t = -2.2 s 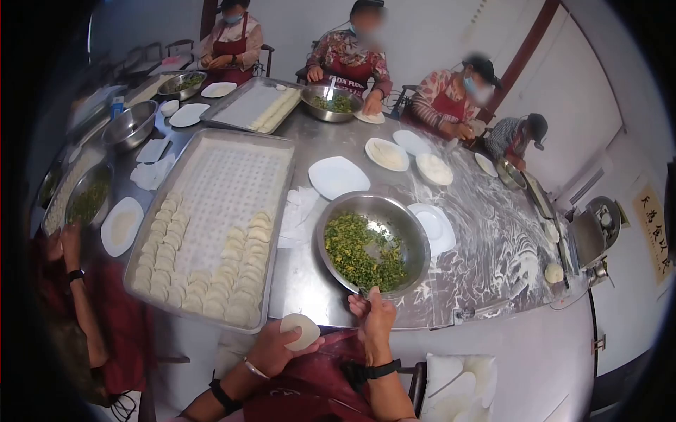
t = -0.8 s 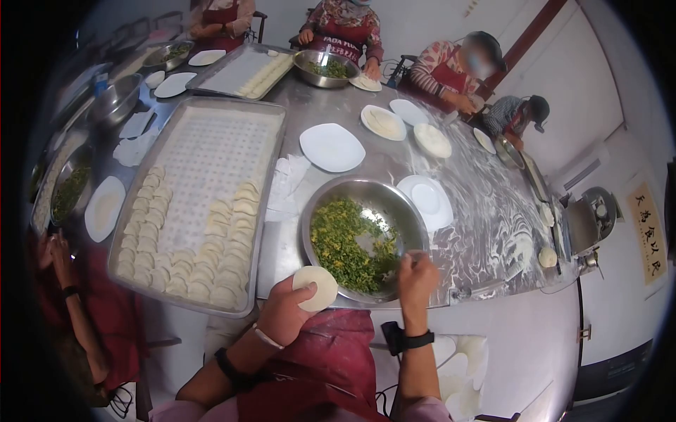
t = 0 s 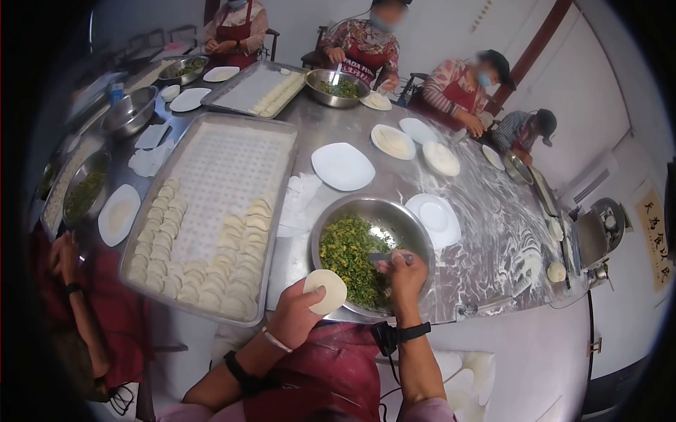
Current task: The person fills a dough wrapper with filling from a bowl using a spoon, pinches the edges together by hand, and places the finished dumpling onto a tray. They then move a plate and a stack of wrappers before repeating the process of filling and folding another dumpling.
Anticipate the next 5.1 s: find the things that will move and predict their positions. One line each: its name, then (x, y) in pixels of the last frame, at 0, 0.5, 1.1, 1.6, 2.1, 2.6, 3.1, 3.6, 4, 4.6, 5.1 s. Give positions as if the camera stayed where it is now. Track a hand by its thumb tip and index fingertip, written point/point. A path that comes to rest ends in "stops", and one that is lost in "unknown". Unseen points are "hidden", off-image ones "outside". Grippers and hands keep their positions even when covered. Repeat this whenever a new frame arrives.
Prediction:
round dough wrapper (dumpling): (325, 291) (322, 273) (344, 258) (342, 268) (339, 275) (330, 274) (335, 284) (337, 297) (338, 282) (338, 287) (337, 294)
flat metal filling spoon: (380, 257) (381, 257) (365, 274) (379, 276) (378, 276) (405, 276) (340, 314) hidden hidden hidden hidden
left hand: (329, 302)/(332, 289) (327, 278)/(331, 267) (331, 239)/(348, 235) (327, 249)/(348, 245) (327, 259)/(347, 258) (342, 284)/(335, 264) (331, 276)/(341, 266) (348, 306)/(353, 287) (334, 286)/(342, 270) (333, 296)/(335, 273) (333, 300)/(337, 280)
right hand: (396, 252)/(393, 252) (400, 257)/(394, 255) (375, 290)/(375, 282) (406, 274)/(400, 271) (404, 273)/(398, 270) (424, 275)/(419, 271) (349, 317)/(357, 296) (347, 300)/(350, 293) (356, 291)/(364, 273) (347, 295)/(351, 281) (345, 299)/(353, 277)

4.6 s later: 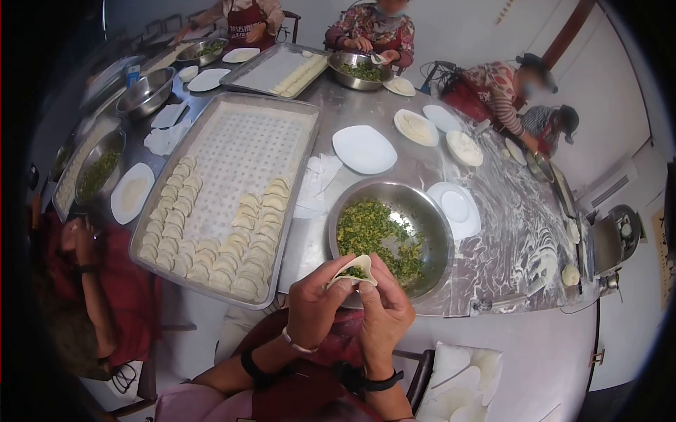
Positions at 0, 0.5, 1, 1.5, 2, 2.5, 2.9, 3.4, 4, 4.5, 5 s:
round dough wrapper (dumpling): (354, 273) (352, 280) (348, 291) (347, 294) (342, 298) (345, 286) (338, 288) (336, 295) (338, 311) (337, 308) (339, 331)
left hand: (349, 282)/(352, 258) (348, 287)/(354, 266) (348, 295)/(355, 275) (339, 298)/(349, 276) (332, 294)/(349, 267) (344, 297)/(348, 268) (341, 297)/(346, 272) (338, 304)/(346, 271) (340, 308)/(347, 264) (332, 309)/(340, 272) (336, 324)/(347, 288)
right hand: (363, 281)/(369, 268) (361, 286)/(370, 263) (355, 294)/(360, 287) (349, 297)/(353, 283) (346, 301)/(346, 283) (351, 291)/(354, 282) (344, 292)/(350, 279) (338, 298)/(342, 289) (335, 305)/(335, 295) (334, 302)/(337, 291) (328, 324)/(332, 313)

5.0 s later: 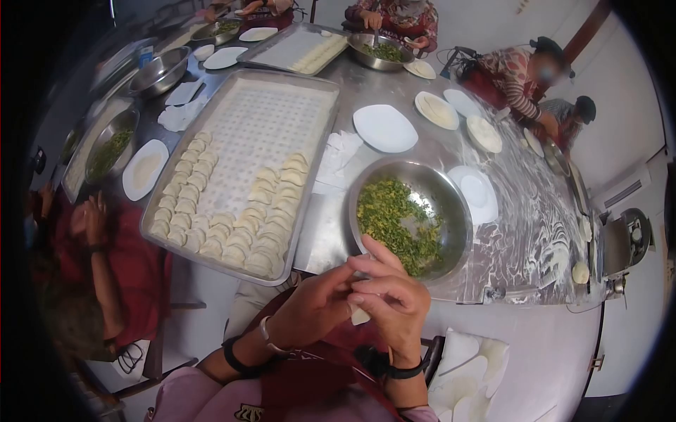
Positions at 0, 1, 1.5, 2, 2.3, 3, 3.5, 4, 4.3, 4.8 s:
round dough wrapper (dumpling): (359, 309) (346, 284) (346, 282) (326, 285) (329, 303) (330, 299) (325, 304) (338, 286) (338, 291) (337, 296)
left hand: (356, 302)/(368, 264) (355, 295)/(357, 259) (332, 282)/(355, 256) (319, 300)/(343, 264) (301, 317)/(341, 272) (329, 313)/(351, 287) (311, 278)/(332, 287) (337, 296)/(351, 272) (336, 300)/(342, 271) (333, 303)/(339, 274)
right hand: (349, 301)/(354, 289) (339, 294)/(348, 256) (344, 274)/(348, 241) (349, 296)/(350, 276) (346, 296)/(344, 264) (336, 295)/(330, 273) (325, 315)/(321, 286) (342, 292)/(344, 281) (341, 289)/(342, 280) (336, 292)/(340, 284)

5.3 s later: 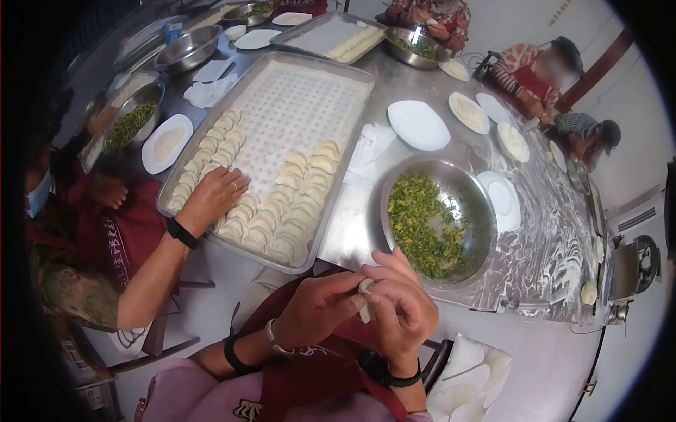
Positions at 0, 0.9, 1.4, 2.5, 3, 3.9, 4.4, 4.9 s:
round dough wrapper (dumpling): (365, 295) (368, 300) (371, 301) (358, 292) (359, 289) (254, 181) (263, 186) (248, 161)
left hand: (363, 302)/(373, 278) (360, 306)/(373, 278) (362, 308)/(373, 284) (352, 300)/(374, 276) (354, 290)/(372, 274) (248, 185)/(260, 171) (256, 186)/(267, 181) (236, 161)/(249, 154)
right hand: (367, 289)/(371, 285) (366, 299)/(371, 288) (356, 308)/(364, 286) (357, 305)/(361, 266) (349, 304)/(367, 256) (424, 294)/(423, 282) (439, 295)/(436, 284) (476, 274)/(480, 263)

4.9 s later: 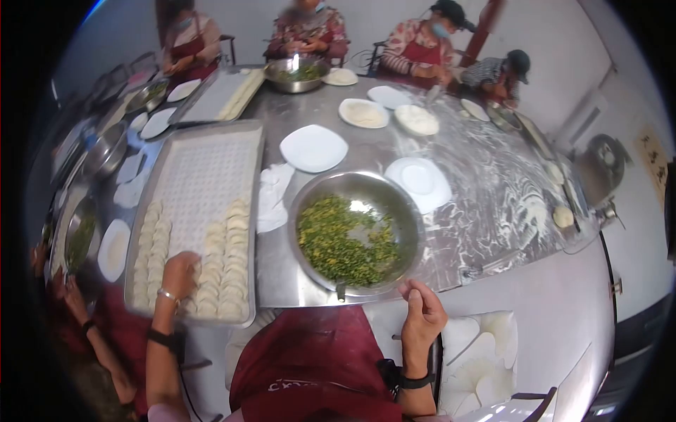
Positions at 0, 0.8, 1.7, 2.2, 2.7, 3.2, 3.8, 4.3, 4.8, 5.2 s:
flat metal filling spoon: (341, 290) (341, 290) (349, 275) stops
steel bowl of green filling: (356, 232) (358, 232) (345, 218) stops
white plate: (419, 184) (419, 184) (433, 196) (437, 192) (457, 172) (431, 143) (398, 147) (391, 151) stops
left hand: (188, 269)/(196, 259) (314, 327)/(321, 316) (347, 298)/(351, 292) stops
right hand: (413, 291)/(414, 279) (391, 275)/(384, 285) (435, 221)/(430, 223) (435, 207)/(431, 214) (466, 189)/(464, 192) (438, 157)/(438, 157) (400, 172)/(399, 173) (421, 170)/(424, 168) (414, 177)/(421, 178) (364, 151)/(367, 150)

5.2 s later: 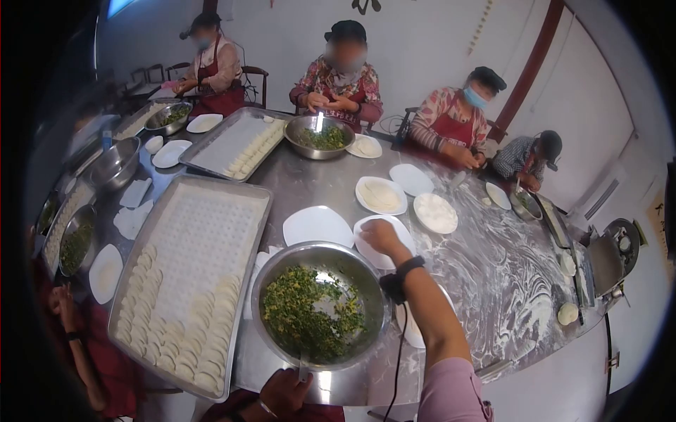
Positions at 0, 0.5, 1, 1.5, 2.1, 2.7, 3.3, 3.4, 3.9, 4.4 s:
white plate: (318, 227) (314, 226) (380, 222) (383, 243) stops
white plate: (417, 320) (417, 320) (417, 320) (417, 320) (420, 342) outside outside outside (393, 389) (403, 315)
stack of dough wrappers: (406, 318) (406, 318) (406, 318) (406, 318) (415, 322) outside (252, 372) (251, 365) (256, 368) (259, 368)
left hand: (306, 387)/(310, 380) (309, 387)/(309, 380) (307, 383)/(309, 376) (303, 387)/(308, 374) (302, 389)/(307, 380) outside/(322, 414) (287, 388)/(289, 371) (284, 379)/(285, 363) (279, 400)/(277, 383) (272, 420)/(270, 412)
right hand: (360, 234)/(364, 234) (333, 228)/(345, 222) (404, 227)/(404, 232) (432, 267)/(430, 272) (438, 328)/(439, 327) outside/(363, 414) (309, 415)/(309, 405) (324, 415)/(324, 407) (412, 395)/(415, 382) (324, 387)/(322, 381)

